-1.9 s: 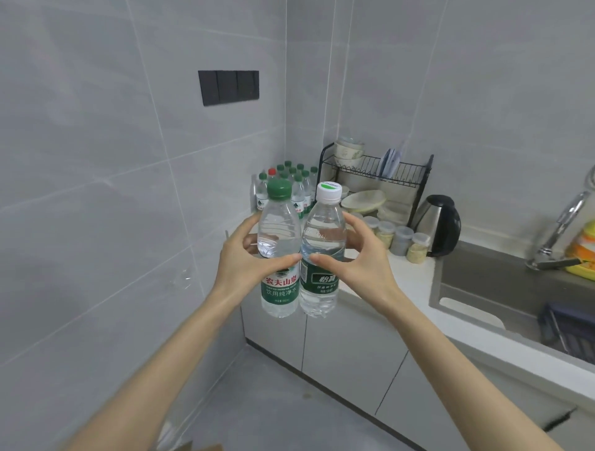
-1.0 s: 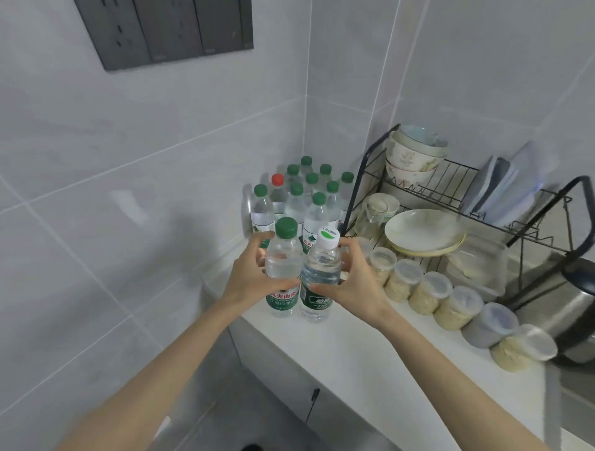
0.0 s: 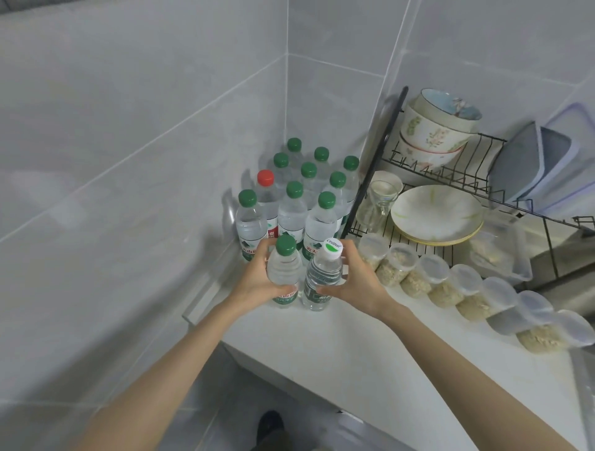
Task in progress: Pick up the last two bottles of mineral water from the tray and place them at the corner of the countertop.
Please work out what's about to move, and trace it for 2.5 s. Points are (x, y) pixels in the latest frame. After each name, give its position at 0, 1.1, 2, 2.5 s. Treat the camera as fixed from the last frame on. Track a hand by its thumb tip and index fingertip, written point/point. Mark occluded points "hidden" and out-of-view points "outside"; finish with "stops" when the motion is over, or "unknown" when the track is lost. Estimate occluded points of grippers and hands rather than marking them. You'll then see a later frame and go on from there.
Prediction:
green-capped water bottle: (284, 272) (285, 262) (280, 246) (278, 245)
white-capped water bottle: (323, 275) (327, 280) (322, 276) (307, 255)
left hand: (297, 290)/(285, 244) (284, 241)/(287, 229) (271, 231)/(282, 198) (274, 235)/(281, 202)
right hand: (316, 290)/(329, 247) (325, 261)/(317, 241) (321, 253)/(318, 232) (303, 229)/(307, 211)

